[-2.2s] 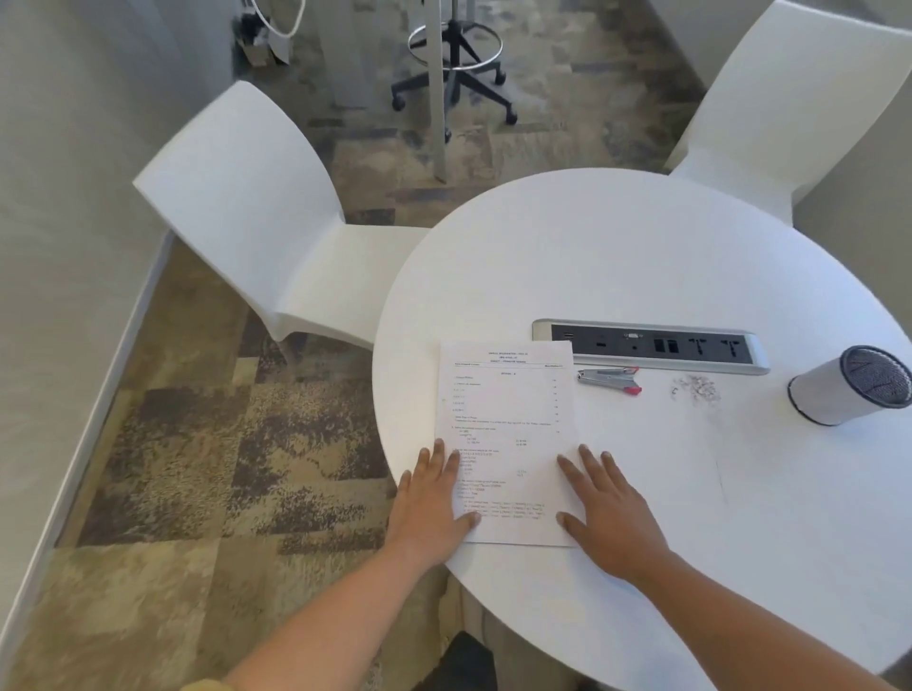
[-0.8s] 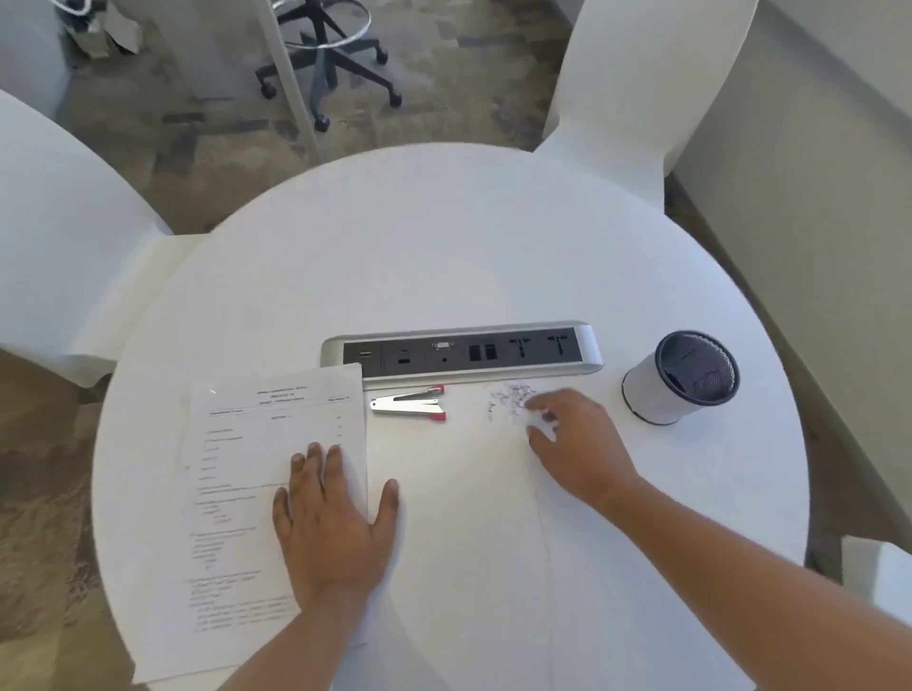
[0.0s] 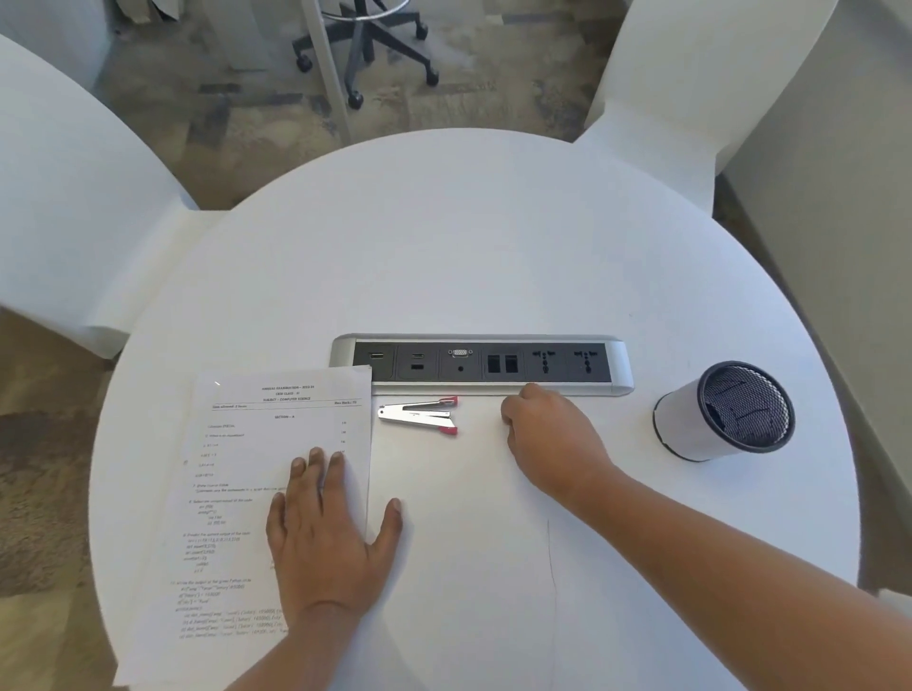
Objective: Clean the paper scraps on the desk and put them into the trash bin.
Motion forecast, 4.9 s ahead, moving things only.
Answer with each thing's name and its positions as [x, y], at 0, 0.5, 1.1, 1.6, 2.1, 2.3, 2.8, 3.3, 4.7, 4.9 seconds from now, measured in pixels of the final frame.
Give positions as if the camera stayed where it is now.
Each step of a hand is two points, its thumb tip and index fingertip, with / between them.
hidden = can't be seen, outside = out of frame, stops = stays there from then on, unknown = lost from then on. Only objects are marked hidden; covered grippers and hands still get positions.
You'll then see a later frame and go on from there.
small paper scraps: [556, 421] [573, 418] [767, 400] [531, 442] [531, 442] [531, 442] [531, 442] [530, 448] [655, 409] [753, 392]
right hand: [530, 424]/[516, 428] [580, 422]/[576, 417] [795, 395]/[782, 387] [776, 387]/[763, 375] [594, 539]/[665, 475] [539, 509]/[612, 444] [545, 422]/[542, 394] [564, 429]/[556, 432] [658, 420]/[664, 417] [754, 402]/[762, 399]

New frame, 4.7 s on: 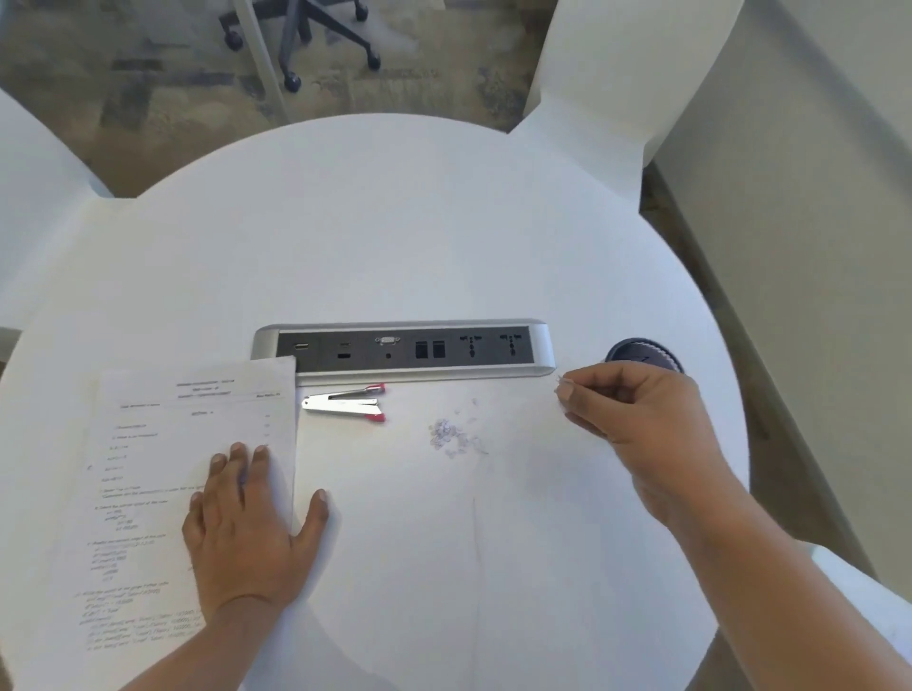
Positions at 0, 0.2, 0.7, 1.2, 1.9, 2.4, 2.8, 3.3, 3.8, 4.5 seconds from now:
small paper scraps: [561, 383] [646, 363] [685, 367] [455, 434] [455, 434] [455, 434] [455, 434] [445, 432] [472, 445] [471, 447]
right hand: [560, 392]/[563, 389] [645, 371]/[650, 368] [707, 367]/[669, 355] [684, 372]/[663, 359] [675, 370]/[662, 360] [670, 382]/[657, 355] [644, 363]/[610, 347] [480, 416]/[469, 419] [523, 420]/[509, 408] [495, 430]/[467, 412]

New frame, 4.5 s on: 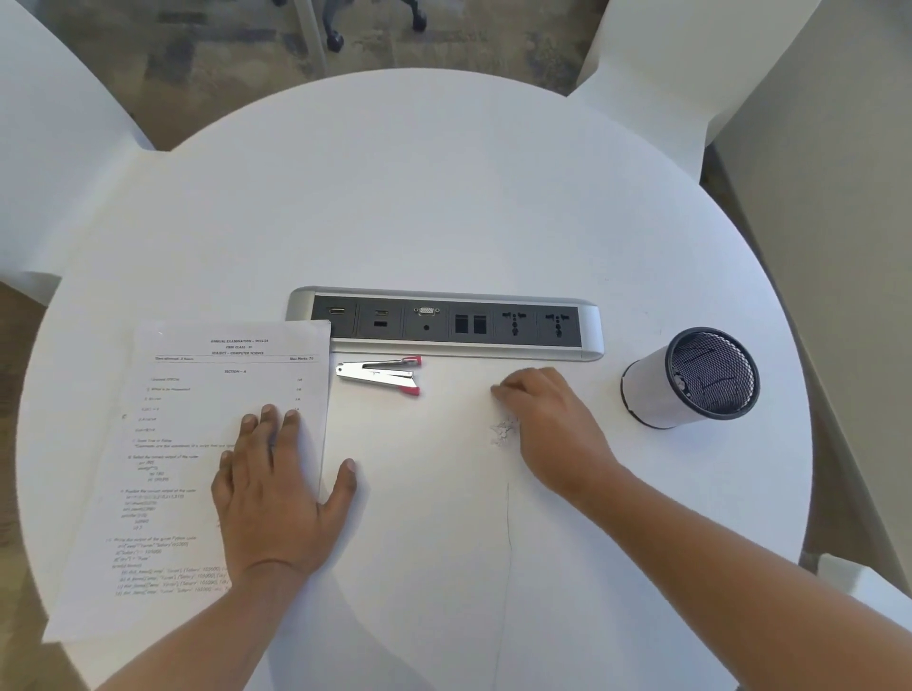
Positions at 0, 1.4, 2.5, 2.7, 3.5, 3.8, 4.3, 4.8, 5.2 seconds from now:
small paper scraps: [504, 432] [526, 424] [739, 360] [504, 442] [504, 442] [504, 442] [500, 437] [509, 443] [516, 448]
right hand: [533, 416]/[503, 395] [528, 430]/[528, 428] [755, 365]/[737, 355] [743, 367]/[725, 357] [632, 485]/[650, 437] [530, 502]/[542, 428] [554, 453]/[524, 424] [483, 465]/[480, 460] [553, 437]/[535, 420]

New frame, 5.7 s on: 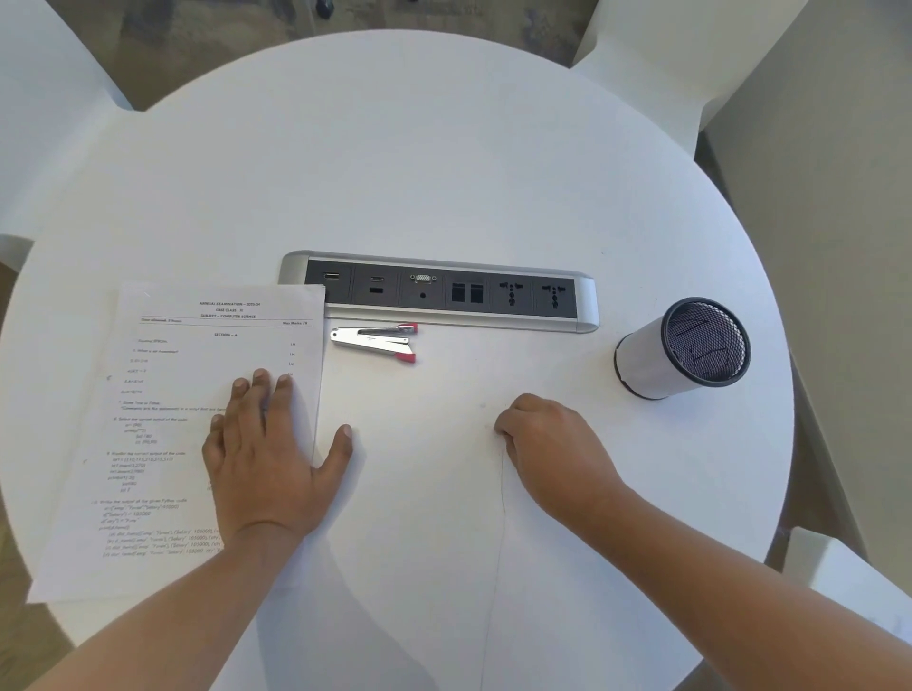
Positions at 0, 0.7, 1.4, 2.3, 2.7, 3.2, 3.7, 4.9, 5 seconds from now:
small paper scraps: [503, 432] [560, 398] [750, 334] [504, 429] [501, 406] [509, 407] [492, 415] [734, 333] [726, 338]
right hand: [530, 446]/[513, 449] [558, 396]/[560, 387] [764, 331]/[742, 312] [536, 483]/[520, 485] [537, 405]/[507, 392] [524, 406]/[511, 399] [495, 417]/[496, 420] [738, 332]/[742, 326] [737, 330]/[733, 328]

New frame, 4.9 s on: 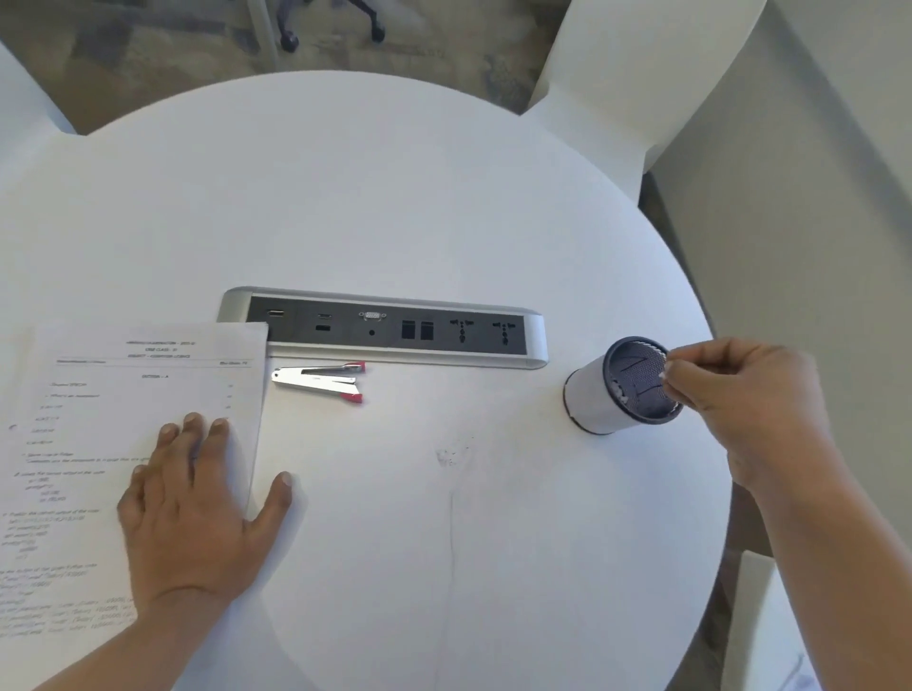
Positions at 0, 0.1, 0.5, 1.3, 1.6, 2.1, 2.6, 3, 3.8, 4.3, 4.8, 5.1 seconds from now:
small paper scraps: [664, 375] [658, 379] [445, 458] hidden hidden hidden [629, 392] [675, 375] [430, 485] hidden hidden hidden
right hand: [666, 375]/[668, 370] [666, 373]/[661, 371] [667, 378]/[653, 368] [462, 461]/[446, 463] [461, 466]/[444, 477] [430, 488]/[433, 486] [624, 393]/[640, 387] [676, 378]/[665, 367] [504, 458]/[482, 455] [423, 474]/[425, 467] [437, 480]/[436, 489] [450, 472]/[435, 485]

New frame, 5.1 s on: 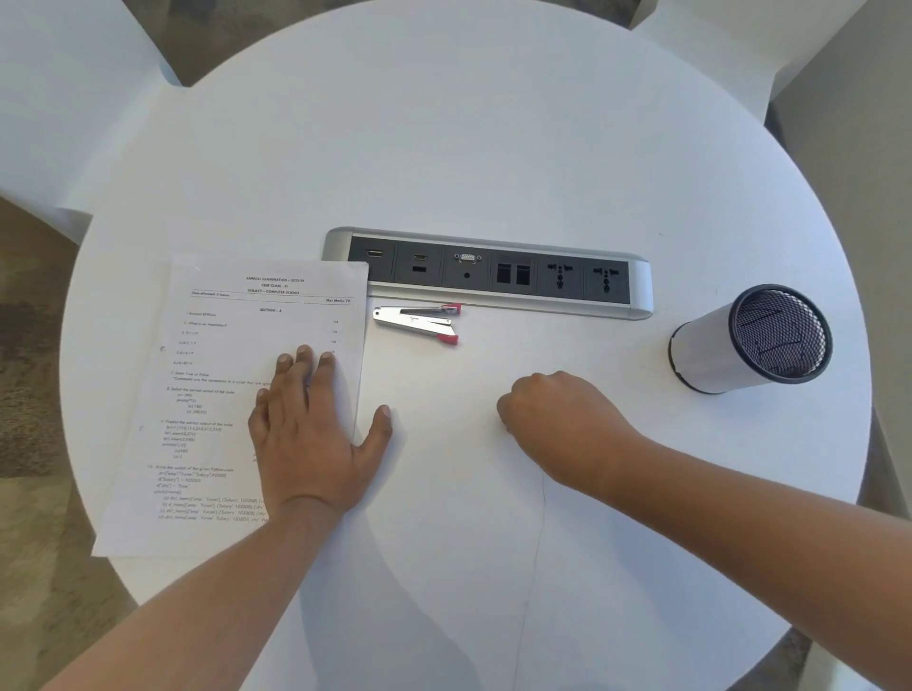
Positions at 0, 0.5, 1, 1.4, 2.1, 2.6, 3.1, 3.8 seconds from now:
right hand: [550, 415]/[533, 427] [542, 415]/[557, 429] [800, 321]/[791, 330] [812, 321]/[779, 306] [534, 423]/[524, 434] [522, 427]/[537, 434] [810, 308]/[804, 315] [838, 326]/[818, 312]

